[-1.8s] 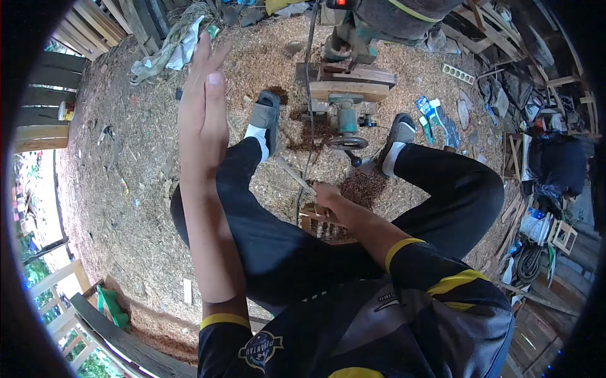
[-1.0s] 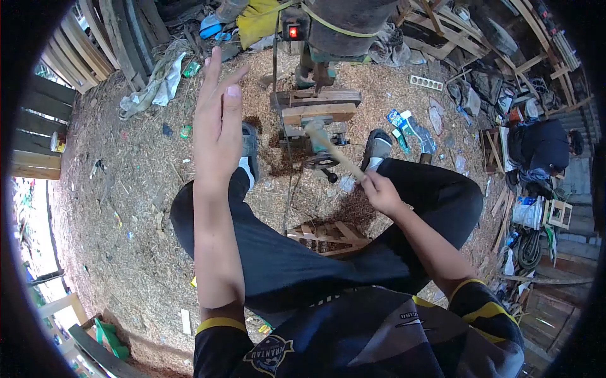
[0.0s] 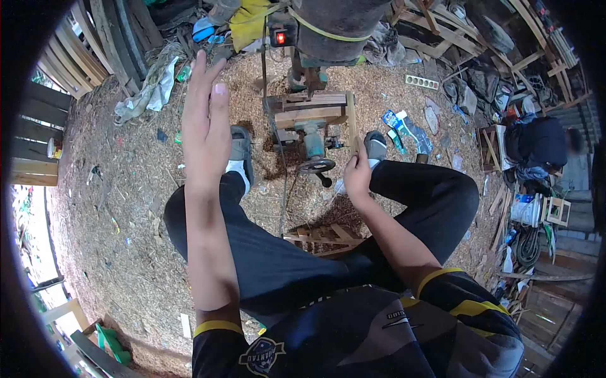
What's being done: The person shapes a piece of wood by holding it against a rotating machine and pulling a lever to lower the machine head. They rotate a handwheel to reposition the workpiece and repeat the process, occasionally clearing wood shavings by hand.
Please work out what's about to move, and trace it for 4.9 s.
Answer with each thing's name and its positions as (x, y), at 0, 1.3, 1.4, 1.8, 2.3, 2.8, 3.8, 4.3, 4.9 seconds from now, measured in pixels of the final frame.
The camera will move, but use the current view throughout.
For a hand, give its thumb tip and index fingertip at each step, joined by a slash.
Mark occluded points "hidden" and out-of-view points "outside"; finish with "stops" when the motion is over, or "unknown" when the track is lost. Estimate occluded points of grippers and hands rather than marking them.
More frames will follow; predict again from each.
thin wooden stick: (352, 126) (332, 135) (312, 136) (327, 128) (322, 131) (303, 160) hidden hidden hidden
left hand: (219, 84)/(223, 60) (261, 76)/(259, 55) (262, 78)/(261, 57) (260, 87)/(257, 66) unknown
right hand: (349, 158)/(354, 138) (345, 165)/(347, 144) (334, 168)/(331, 147) (341, 163)/(342, 144) (336, 170)/(338, 147) (333, 188)/(327, 173) (324, 174)/(315, 180) (319, 166)/(314, 170) (320, 167)/(314, 169)

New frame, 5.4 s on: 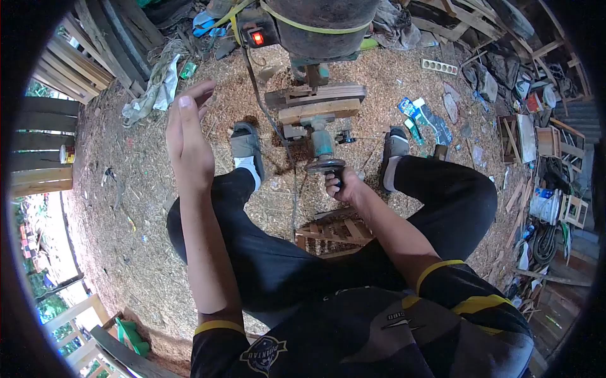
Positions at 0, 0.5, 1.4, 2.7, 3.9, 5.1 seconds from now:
teal lever with black grip: hidden hidden hidden outside (511, 55) (397, 107)
gray cylindrical motor head: (319, 24) (319, 24) (319, 24) (319, 24) outside outside
left hand: (181, 96)/(207, 83) (193, 83)/(213, 68) (275, 96)/(263, 54) (384, 133)/(400, 95) (317, 58)/outside (205, 86)/(192, 33)
right hand: (333, 167)/(329, 171) (335, 170)/(334, 170) (350, 164)/(344, 169) unknown

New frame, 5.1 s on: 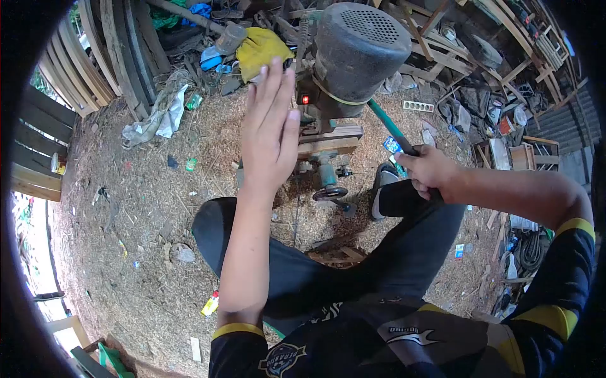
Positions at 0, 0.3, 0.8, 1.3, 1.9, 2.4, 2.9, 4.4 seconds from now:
teal lever with black grip: (398, 137) (398, 138) (380, 152) (367, 147) (358, 144) (363, 139) (455, 88) (391, 23)
gray cylindrical motor head: (355, 55) (354, 57) (339, 61) (319, 60) (307, 63) (320, 58) (401, 68) (346, 43)
left hand: (292, 108)/(292, 69) (311, 113)/(314, 75) (335, 123)/(333, 84) (342, 116)/(333, 79) unknown
right hand: (394, 153)/(406, 171) (395, 153)/(407, 168) (377, 172)/(383, 191) (374, 175)/(370, 194) (363, 176)/(357, 186) (368, 174)/(361, 184) (477, 73)/(438, 81) (394, 41)/(385, 41)

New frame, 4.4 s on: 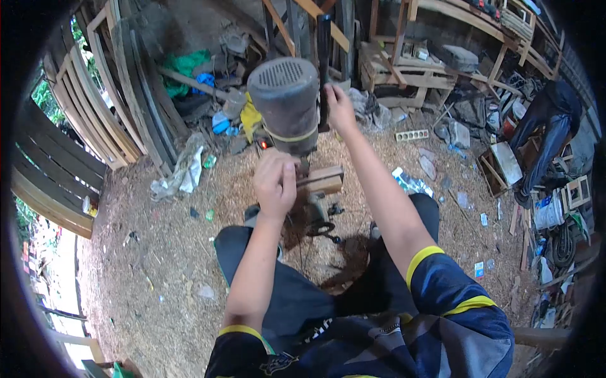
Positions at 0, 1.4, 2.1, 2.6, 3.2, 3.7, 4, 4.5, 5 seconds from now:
teal lever with black grip: (324, 71) hidden hidden hidden hidden hidden hidden (321, 102) (321, 102)
gray cylindrical motor head: (286, 102) (287, 120) stops
left hand: (290, 161)/(295, 163) (237, 176)/(249, 177) (233, 177)/(246, 178) (300, 222)/(298, 217) (306, 231)/(306, 228) (307, 230)/(308, 227) stops
right hand: (327, 86)/(325, 88) (324, 229)/(321, 231) (326, 231)/(325, 232) (324, 231)/(321, 233) (322, 230)/(318, 232) (323, 230)/(321, 232) (324, 230)/(322, 234) (328, 235)/(324, 236) (330, 233)/(327, 236)

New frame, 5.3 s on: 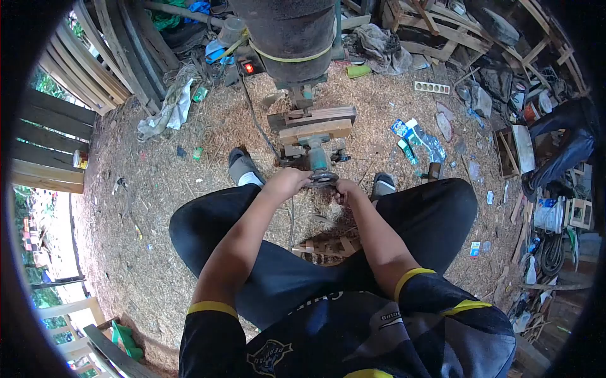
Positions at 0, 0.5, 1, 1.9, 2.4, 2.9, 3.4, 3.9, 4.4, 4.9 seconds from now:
teal lever with black grip: (338, 28) (338, 28) (338, 28) outside outside (372, 18) (372, 97) (379, 99) (376, 123) (374, 124)
gray cylindrical motor head: (291, 35) (291, 35) (291, 35) (291, 35) (292, 4) (297, 11) (296, 19) (298, 27) (318, 34) (325, 37)
left hand: (309, 182)/(311, 173) (323, 147)/(322, 139) (315, 61)/(260, 6) (336, 50)/(278, 8) (316, 58)/(275, 19) (310, 59)/(270, 13) (283, 65)/(270, 22) (240, 85)/(227, 53) (245, 109)/(247, 104) (246, 179)/(239, 179)
right hand: (330, 183)/(329, 189) (348, 169)/(346, 173) outside unknown

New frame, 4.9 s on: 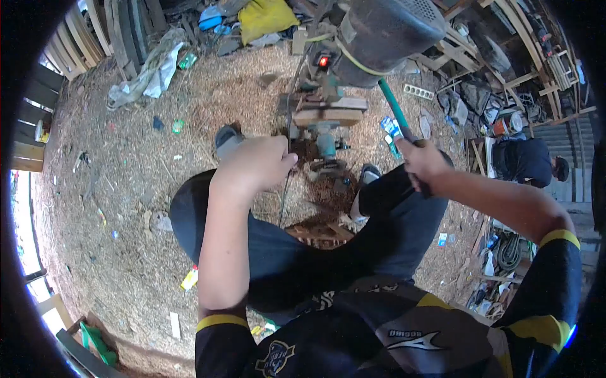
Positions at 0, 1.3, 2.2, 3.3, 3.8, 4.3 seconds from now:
teal lever with black grip: (401, 123) (364, 117) (352, 114) (353, 109) (392, 103) (403, 16)
gray cylindrical motor head: (383, 36) (328, 35) (301, 21) (317, 19) (350, 17) (342, 6)
left hand: (293, 159)/(277, 159) (306, 185)/(308, 161) (308, 177)/(307, 168) (305, 186)/(308, 177) (312, 176)/(307, 171) (314, 172)/(310, 159)
right hand: (396, 140)/(406, 160) (360, 160)/(361, 173) (365, 151)/(362, 163) (360, 149)/(356, 166) (448, 125)/(429, 115) (468, 60)/(439, 46)

